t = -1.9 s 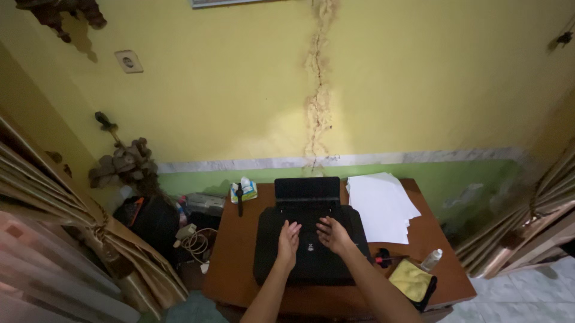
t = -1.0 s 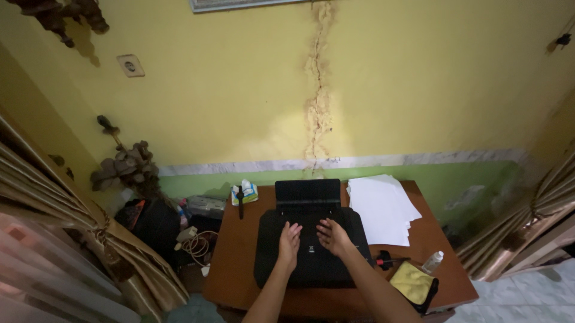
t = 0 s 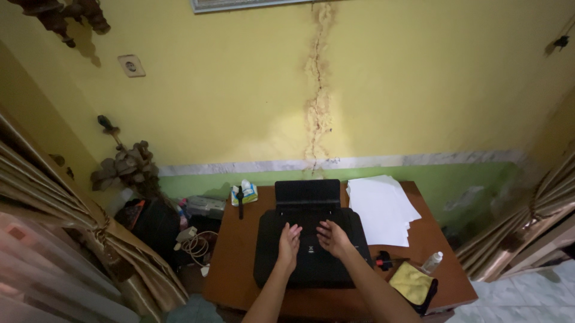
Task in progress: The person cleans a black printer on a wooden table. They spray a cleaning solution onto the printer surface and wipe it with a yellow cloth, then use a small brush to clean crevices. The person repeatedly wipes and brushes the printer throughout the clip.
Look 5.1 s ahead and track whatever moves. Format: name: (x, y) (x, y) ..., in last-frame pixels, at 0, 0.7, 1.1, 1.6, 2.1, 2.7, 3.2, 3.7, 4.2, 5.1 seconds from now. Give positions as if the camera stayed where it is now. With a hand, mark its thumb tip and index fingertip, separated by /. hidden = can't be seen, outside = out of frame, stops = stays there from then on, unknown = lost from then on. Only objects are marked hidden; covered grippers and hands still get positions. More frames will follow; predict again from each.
small clear spray bottle: (432, 263) (432, 263) (432, 263) (432, 263) (432, 263) (432, 263) (451, 269) (448, 253) (364, 247) (332, 246)
left hand: (286, 223)/(296, 223) (294, 232)/(301, 234) outside outside (363, 307)/(356, 307) (408, 286)/(402, 286) (383, 278)/(378, 280) (350, 265)/(348, 265) (317, 267)/(304, 247) (299, 272)/(282, 249)
right hand: (327, 219)/(318, 221) (325, 223)/(316, 225) (323, 230)/(317, 233) (330, 237)/(321, 238) (375, 245)/(369, 243) (447, 271)/(468, 274) (437, 264)/(443, 263) (441, 253)/(450, 252) (357, 260)/(366, 235) (327, 259)/(333, 238)

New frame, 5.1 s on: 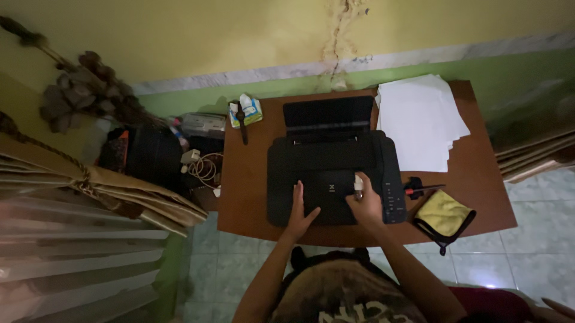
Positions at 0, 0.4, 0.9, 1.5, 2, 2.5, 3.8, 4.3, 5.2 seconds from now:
small clear spray bottle: (358, 187) (365, 186) (373, 179) (401, 181) (411, 179) (362, 178) (313, 163) (314, 186) (304, 213)
left hand: (319, 209)/(300, 184) (319, 208)/(299, 183) (318, 208)/(300, 184) (318, 207)/(303, 183) (320, 207)/(305, 184) (304, 207)/(287, 187) (273, 212)/(262, 196) (269, 212)/(263, 195) (256, 213)/(253, 197)
right hand: (351, 197)/(359, 173) (354, 195)/(366, 172) (363, 186)/(375, 165) (388, 185)/(407, 167) (399, 184)/(419, 166) (353, 186)/(365, 162) (310, 171)/(316, 147) (312, 194)/(314, 170) (309, 221)/(299, 202)

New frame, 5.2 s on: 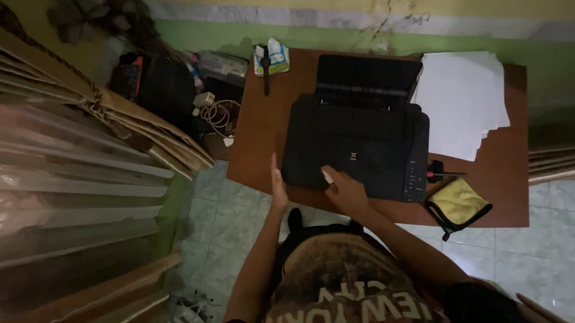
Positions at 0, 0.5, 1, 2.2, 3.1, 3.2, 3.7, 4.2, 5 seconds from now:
small clear spray bottle: (329, 179) (316, 175) (324, 148) (347, 177) (368, 159) (365, 161) (354, 187) (374, 196) (398, 190)
left hand: (275, 170)/(274, 154) (270, 172)/(268, 156) (271, 173)/(268, 157) (289, 168)/(287, 151) (301, 169)/(300, 152) (300, 170)/(300, 152) (304, 171)/(304, 153) (314, 172)/(314, 154) (327, 174)/(327, 155)
right hand: (329, 188)/(323, 167) (318, 185)/(309, 163) (319, 159)/(319, 134) (344, 189)/(343, 165) (360, 168)/(369, 143) (356, 173)/(365, 149) (352, 197)/(350, 174) (366, 207)/(373, 181) (387, 197)/(402, 176)

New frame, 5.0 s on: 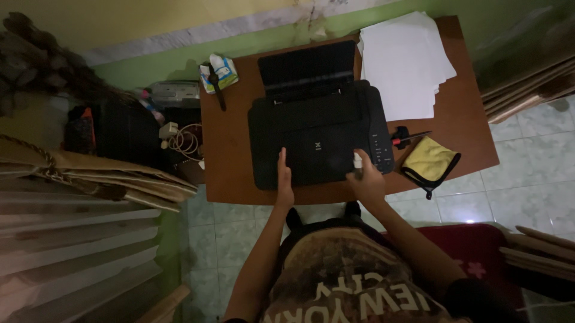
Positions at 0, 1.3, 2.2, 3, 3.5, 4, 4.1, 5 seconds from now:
small clear spray bottle: (358, 165) (408, 175) (425, 157) (419, 126) (417, 107) (400, 99) (397, 99) (451, 134)
left hand: (286, 169)/(283, 150) (322, 164)/(316, 144) (341, 161)/(334, 140) (345, 148)/(338, 128) (341, 141)/(333, 121) (337, 140)/(329, 120) (337, 140)/(329, 120) (413, 170)/(414, 142)
right hand: (350, 175)/(358, 150) (394, 182)/(405, 163) (403, 166)/(418, 146) (400, 140)/(413, 118) (398, 118)/(411, 100) (382, 118)/(394, 93) (379, 120)/(391, 94) (426, 143)/(434, 136)

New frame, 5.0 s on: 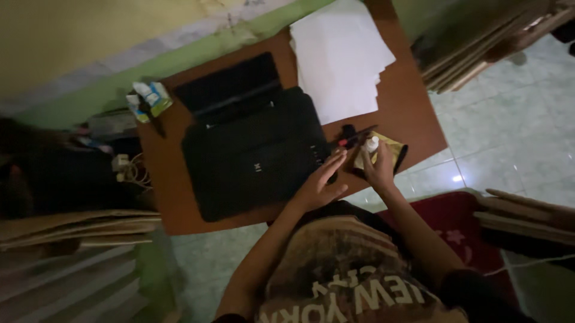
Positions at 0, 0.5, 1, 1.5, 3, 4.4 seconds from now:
small clear spray bottle: (371, 147) (406, 130) (397, 126) (396, 126) (385, 128) (385, 128)
small black cloth: (349, 135) (349, 135) (349, 135) (350, 134) (322, 170) (272, 222)
left hand: (346, 186)/(344, 154) (379, 168)/(370, 142) (367, 152)/(352, 140) (370, 149)/(355, 136) (322, 160)/(320, 157) (245, 224)/(248, 216)
right hand: (362, 148)/(369, 140) (398, 131)/(406, 123) (391, 127)/(397, 119) (389, 128)/(406, 118) (334, 175)/(324, 160) (293, 213)/(288, 210)

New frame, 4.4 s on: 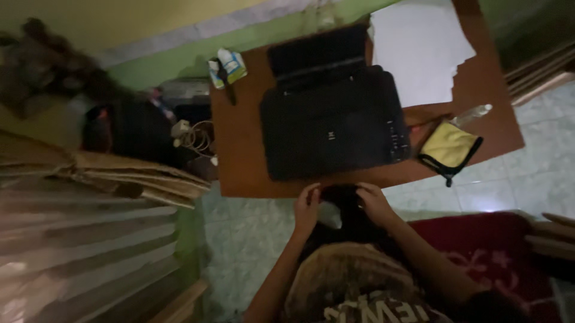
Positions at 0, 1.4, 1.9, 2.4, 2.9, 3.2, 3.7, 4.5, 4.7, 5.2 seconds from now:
small black cloth: (340, 195) (398, 142) (396, 135) (394, 146) (395, 129) (368, 148) (403, 142) (379, 161) (402, 150) (398, 138)
left hand: (317, 191)/(318, 186) (361, 163)/(358, 149) (361, 163)/(358, 149) (362, 162)/(359, 148) (362, 163)/(359, 149) (359, 161)/(358, 148) (361, 161)/(358, 150) (351, 161)/(350, 153) stops
right hand: (359, 192)/(354, 188) (388, 171)/(394, 148) (379, 158)/(385, 137) (385, 174)/(381, 154) (381, 148)/(383, 129) (366, 177)/(359, 154) (400, 168)/(398, 147) (381, 187)/(370, 165) (402, 171)/(395, 153) (392, 163)/(386, 143)

